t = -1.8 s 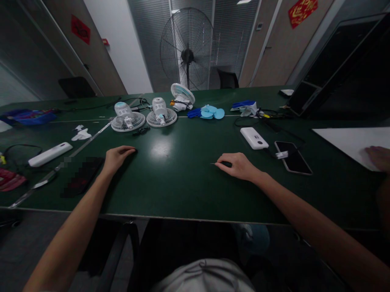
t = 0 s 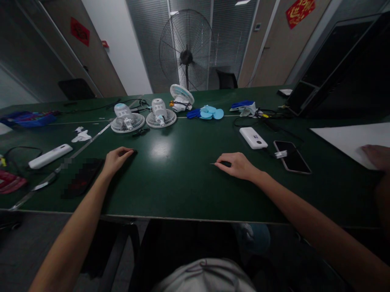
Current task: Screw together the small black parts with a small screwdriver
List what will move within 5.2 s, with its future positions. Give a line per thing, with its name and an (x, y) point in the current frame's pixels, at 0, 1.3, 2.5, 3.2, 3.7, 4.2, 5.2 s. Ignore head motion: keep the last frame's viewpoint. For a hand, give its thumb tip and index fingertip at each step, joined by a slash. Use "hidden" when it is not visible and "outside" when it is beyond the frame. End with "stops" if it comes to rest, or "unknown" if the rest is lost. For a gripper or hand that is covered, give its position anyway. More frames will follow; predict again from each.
small black plastic part: (132, 152) (203, 166) (156, 152) (138, 150) (138, 151) (140, 150) (142, 151)
left hand: (133, 153)/(132, 151) (207, 170)/(209, 168) (158, 156)/(160, 152) (136, 151)/(137, 149) (137, 156)/(134, 152) (133, 156)/(132, 153) (142, 150)/(144, 148)

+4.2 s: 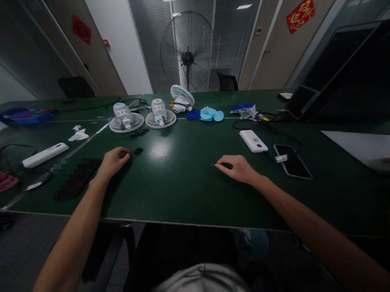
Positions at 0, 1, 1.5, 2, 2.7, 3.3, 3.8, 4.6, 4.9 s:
left hand: (131, 156)/(130, 154) (140, 151)/(142, 149) stops

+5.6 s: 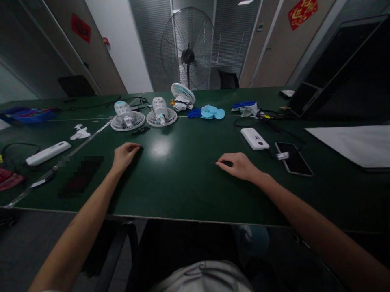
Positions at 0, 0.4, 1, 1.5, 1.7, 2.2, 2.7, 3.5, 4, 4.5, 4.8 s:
small black plastic part: (140, 149) (140, 149) (185, 161) (204, 167) (203, 167) (204, 168) (185, 162) (132, 148) stops
left hand: (139, 149)/(140, 146) (140, 149)/(140, 147) (185, 162)/(188, 161) (207, 171)/(211, 166) (208, 172)/(208, 169) (208, 173)/(208, 170) (184, 164)/(188, 162) (133, 151)/(132, 147) (125, 146)/(121, 142) stops

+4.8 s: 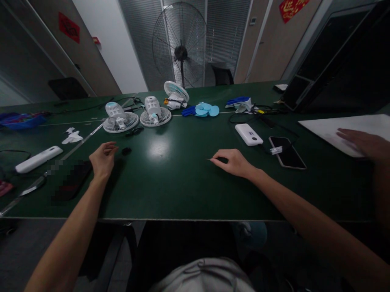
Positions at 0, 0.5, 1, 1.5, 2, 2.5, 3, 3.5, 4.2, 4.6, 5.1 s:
left hand: (118, 148)/(116, 144) (119, 148)/(121, 145) (122, 148)/(123, 146) (127, 151)/(129, 149) (125, 150)/(127, 147) (126, 151)/(127, 146) (126, 150)/(126, 147) (125, 150)/(124, 149) (125, 150)/(124, 149) (126, 150)/(126, 149) (129, 153)/(127, 150)

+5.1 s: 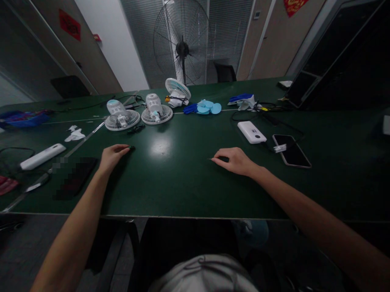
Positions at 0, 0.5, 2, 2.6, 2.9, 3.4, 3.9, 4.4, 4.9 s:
small black plastic part: (131, 149) (161, 154) (196, 165) (149, 149) (122, 147) stops
left hand: (131, 150)/(129, 147) (161, 156)/(160, 153) (200, 168)/(202, 165) (150, 151)/(150, 147) (123, 149)/(120, 146) (124, 149)/(122, 145) (116, 149)/(120, 149) (106, 146)/(113, 149) (118, 145)/(117, 142)

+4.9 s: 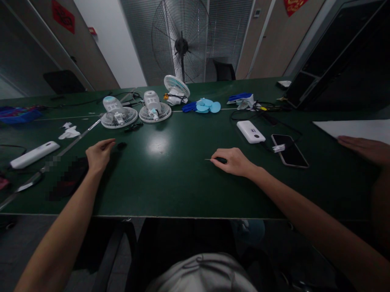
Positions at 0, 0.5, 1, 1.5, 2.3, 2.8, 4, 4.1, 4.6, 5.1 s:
small black plastic part: (121, 146) (123, 145) (124, 145) (126, 145) (125, 145) (125, 146) (198, 165) stops
left hand: (114, 144)/(113, 141) (122, 146)/(123, 141) (124, 143)/(124, 141) (127, 144)/(128, 142) (124, 146)/(123, 143) (124, 145)/(122, 145) (202, 169)/(204, 166) stops

